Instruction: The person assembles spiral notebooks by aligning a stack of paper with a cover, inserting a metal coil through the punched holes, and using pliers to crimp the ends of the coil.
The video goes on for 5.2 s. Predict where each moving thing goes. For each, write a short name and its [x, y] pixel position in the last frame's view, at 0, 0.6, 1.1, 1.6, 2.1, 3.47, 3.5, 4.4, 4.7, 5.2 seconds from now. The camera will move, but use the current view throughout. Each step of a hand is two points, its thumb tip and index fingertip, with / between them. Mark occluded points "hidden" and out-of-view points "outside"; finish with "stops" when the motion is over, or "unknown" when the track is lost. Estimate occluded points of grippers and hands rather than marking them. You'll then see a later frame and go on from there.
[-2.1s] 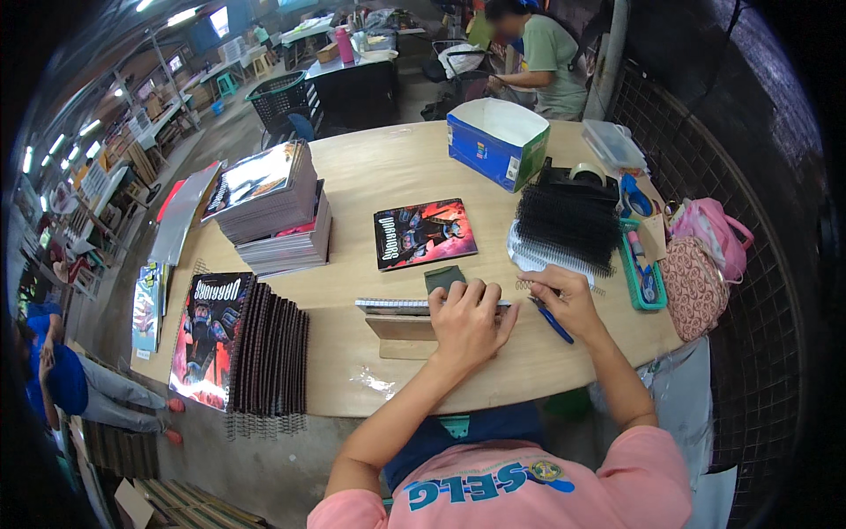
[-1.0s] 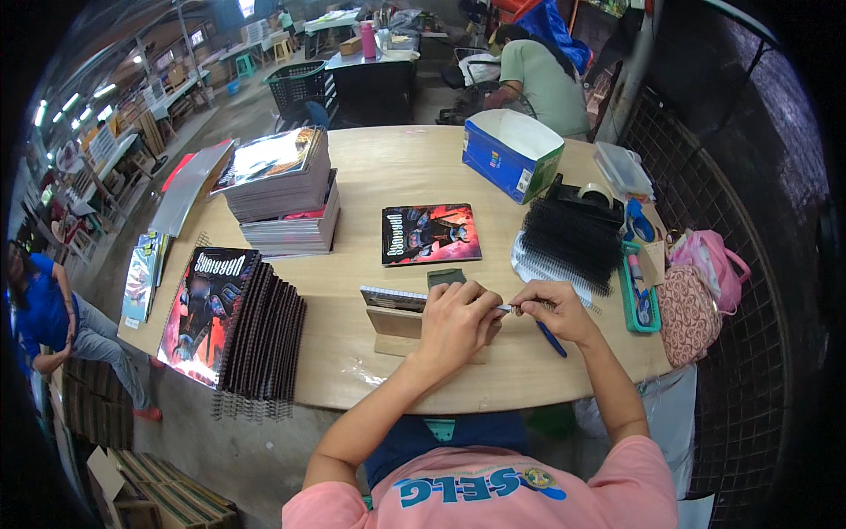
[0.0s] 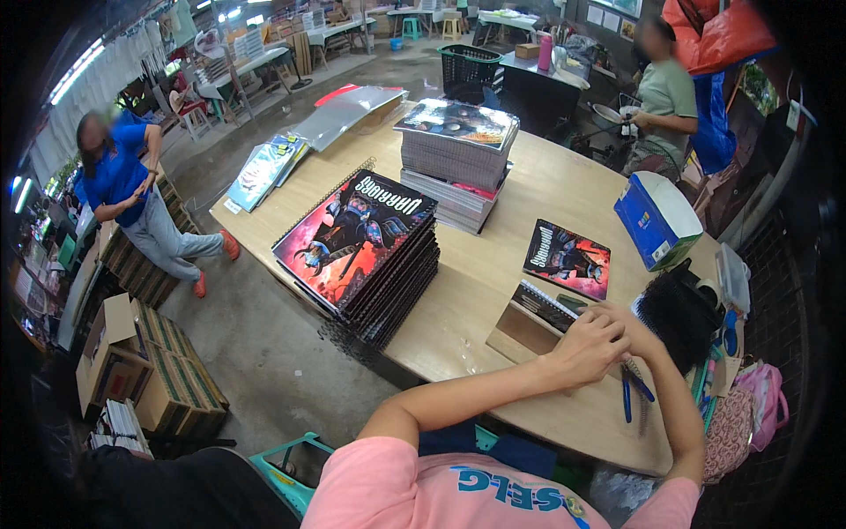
Warriors notebook: [549, 309] [548, 310] [541, 307] [591, 342] [588, 335] [573, 337] [572, 339] [583, 339] [590, 338] [579, 339]
black spiral coil: [644, 403] [640, 393] [624, 358] [616, 345] [612, 338] [600, 339] [600, 342] [592, 336] [598, 331] [601, 342]
blue-handled pliers: [632, 385] [632, 385] [632, 385] [632, 385] [632, 385] [632, 385] [632, 385] [626, 384] [681, 379] [586, 255]
dark green rubber pad: [572, 304] [612, 295] [618, 331] [617, 324] [605, 319] [596, 307] [593, 312] [576, 312] stops
left hand: [620, 361]/[626, 340] [615, 362]/[620, 342] [597, 345]/[599, 334] [585, 335]/[587, 323] [563, 315]/[559, 301] [531, 307]/[528, 295] [530, 307]/[527, 295] [545, 313]/[544, 301] [558, 311]/[558, 301] [551, 311]/[545, 310]
right hand: [596, 331]/[585, 306] [602, 324]/[605, 282] [633, 344]/[614, 339] [619, 334]/[608, 325] [609, 320]/[604, 315] [582, 297]/[570, 299] [577, 302]/[570, 301] [624, 382]/[637, 365] [670, 371]/[682, 357] [581, 297]/[576, 280]

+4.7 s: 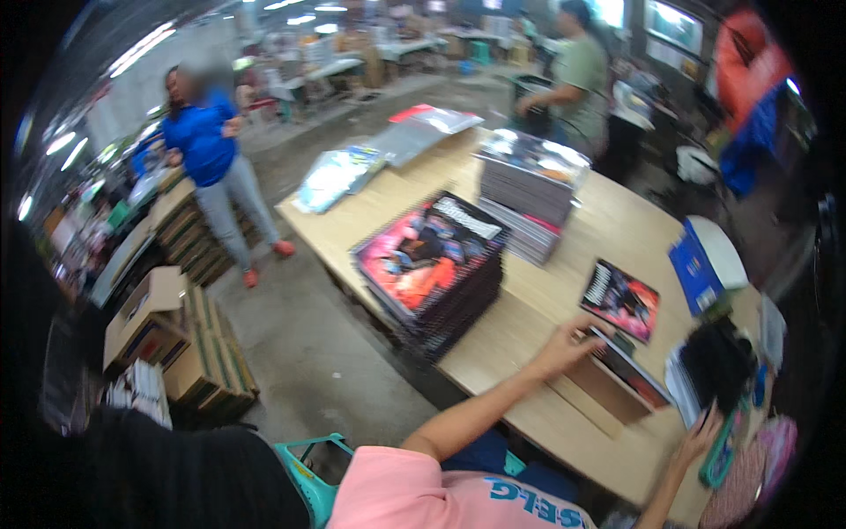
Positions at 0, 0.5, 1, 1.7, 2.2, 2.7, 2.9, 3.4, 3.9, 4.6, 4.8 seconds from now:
Warriors notebook: [627, 372] [615, 374] [613, 370] [512, 205] [420, 252] stops
Warriors notebook: [620, 300] [620, 300] [620, 300] [620, 300] [620, 300] [610, 298] [616, 271] [606, 302] [603, 361] [592, 348] [593, 347]
black spiral coil: [634, 365] [636, 377] [604, 350] [486, 275] [392, 220] stops
blue-handled pliers: [705, 418] [630, 299] [608, 331] [664, 427] [668, 424] stops
brown cardboard stand: [603, 393] [603, 393] [603, 393] [603, 393] [603, 393] [596, 381] [587, 380] stops
left hand: [601, 344]/[601, 336] [594, 345]/[588, 343] [595, 346]/[588, 340] [467, 145]/[468, 131] [552, 306]/[550, 264] [579, 287]/[570, 276] [592, 274]/[586, 255] [559, 292]/[559, 264] [563, 352]/[562, 325] [650, 412]/[669, 369] [652, 400]/[659, 372]
right hand: [696, 413]/[708, 399] [623, 331]/[620, 315] [614, 352]/[623, 337] [654, 434]/[670, 418] [652, 422]/[675, 396] [625, 409]/[638, 378] [659, 383]/[684, 354] [640, 330]/[641, 314] [641, 387]/[644, 369] [685, 375]/[690, 365] [700, 371]/[703, 360]

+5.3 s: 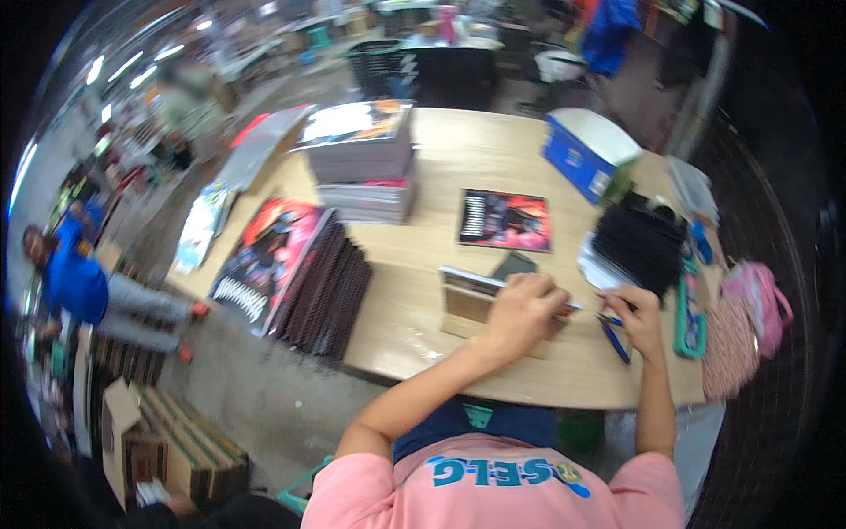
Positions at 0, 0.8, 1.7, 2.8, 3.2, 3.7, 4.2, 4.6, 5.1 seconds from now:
Warriors notebook: [478, 287] [496, 285] [501, 286] [550, 312] [553, 306] [541, 305] stops
black spiral coil: [608, 299] [598, 310] [602, 322] [583, 311] [583, 304] [589, 317] [579, 314] stops
dark green rubber pad: [514, 267] [514, 267] [514, 267] [581, 285] [577, 277] [581, 276] [579, 294] [576, 279] [565, 287]
left hand: [560, 311]/[565, 299] [574, 306]/[573, 300] [585, 321]/[592, 297] [548, 303]/[548, 289] [542, 300]/[533, 284] [528, 298]/[502, 272] [534, 297]/[510, 273] [531, 295]/[509, 272] [524, 289]/[513, 276]
right hand: [609, 303]/[602, 298] [590, 315]/[594, 298] [594, 315]/[592, 291] [612, 316]/[585, 294] [589, 299]/[572, 284] [577, 291]/[561, 281] [603, 286]/[576, 282] [579, 283]/[567, 279] [567, 292]/[555, 281]

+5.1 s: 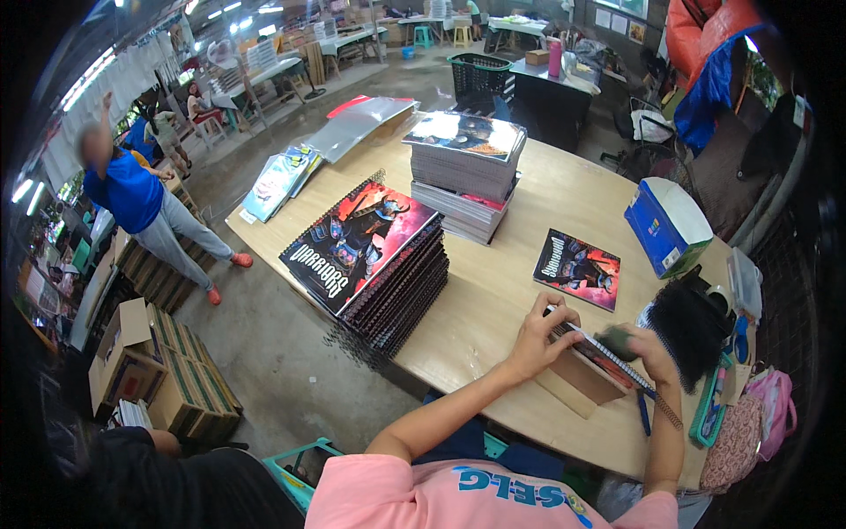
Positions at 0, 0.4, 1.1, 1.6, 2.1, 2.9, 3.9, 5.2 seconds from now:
Warriors notebook: [595, 357] [592, 355] [590, 352] [585, 350] [585, 351] [590, 354] [590, 351] [343, 239]
black spiral coil: [625, 369] [624, 368] [616, 358] [610, 353] [607, 353] [606, 356] [605, 353] hidden
blue-handled pliers: [645, 410] [645, 410] [645, 410] hidden hidden [644, 402] [577, 304] [649, 399]
dark green rubber pad: [617, 343] [613, 336] [611, 322] [596, 312] [587, 309] [607, 336] stops
left hand: [581, 336]/[575, 321] [574, 333]/[569, 320] [556, 315]/[552, 308] [548, 318]/[545, 297] [545, 319]/[534, 283] [551, 319]/[555, 312] [562, 323]/[560, 315] [486, 228]/[497, 184]
right hand: [618, 347]/[607, 335] [629, 345]/[610, 332] [614, 322]/[595, 313] [597, 317]/[581, 312] [595, 306]/[577, 295] [637, 403]/[652, 380] [596, 319]/[587, 296] [635, 406]/[661, 383]

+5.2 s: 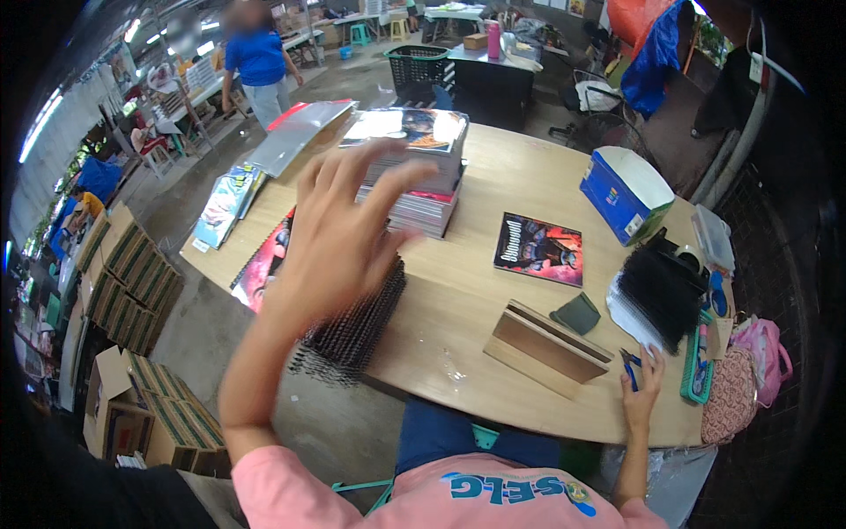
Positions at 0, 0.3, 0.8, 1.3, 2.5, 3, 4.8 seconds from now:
Warriors notebook: [539, 249] [529, 247] [561, 232] [476, 272] [527, 331] [520, 322] [518, 321]
black spiral coil: hidden hidden hidden hidden hidden [649, 317] [621, 370]
dark green rubber pad: [575, 315] [575, 315] [575, 315] [575, 315] [575, 315] [575, 315] [562, 301]
brown cardboard stand: [545, 349] [538, 347] [492, 341] stops
left hand: [426, 233]/[431, 184] [491, 241]/[469, 229] [503, 233]/[496, 207] [444, 273]/[437, 249] [501, 331]/[475, 286] [574, 350]/[596, 333] [596, 357]/[597, 342]
right hand: [617, 376]/[639, 348] [573, 369]/[589, 334] [610, 291]/[641, 256] [525, 294]/[524, 273] [596, 363]/[583, 323] [639, 306]/[642, 297] [561, 319]/[572, 301]

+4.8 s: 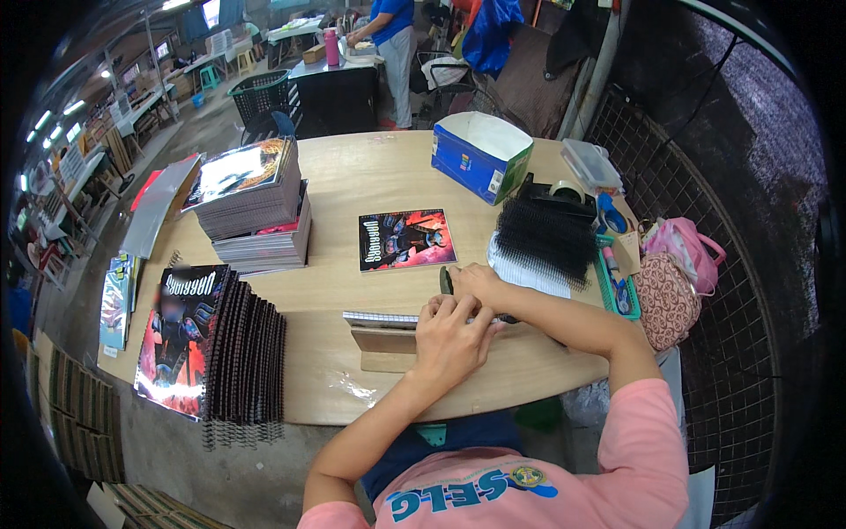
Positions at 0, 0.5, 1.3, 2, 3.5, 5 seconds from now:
Warriors notebook: [399, 321] [385, 321] [380, 321] [443, 321] [442, 323] [452, 321]
black spiral coil: [526, 331] [518, 319] [510, 323] [505, 316] [480, 319] [466, 310]
dark green rubber pad: [447, 282] [491, 298] [483, 303] [487, 290] [443, 292] [474, 298]
left hand: [494, 327]/[488, 313] [468, 325]/[460, 316] [466, 326]/[453, 295] [442, 320]/[415, 306] [413, 320]/[393, 306] [399, 311]/[392, 299]
right hand: [452, 299]/[458, 278] [502, 309]/[490, 295] [487, 302]/[471, 289] [496, 289]/[483, 282] [455, 293]/[442, 295] [558, 294]/[563, 274]

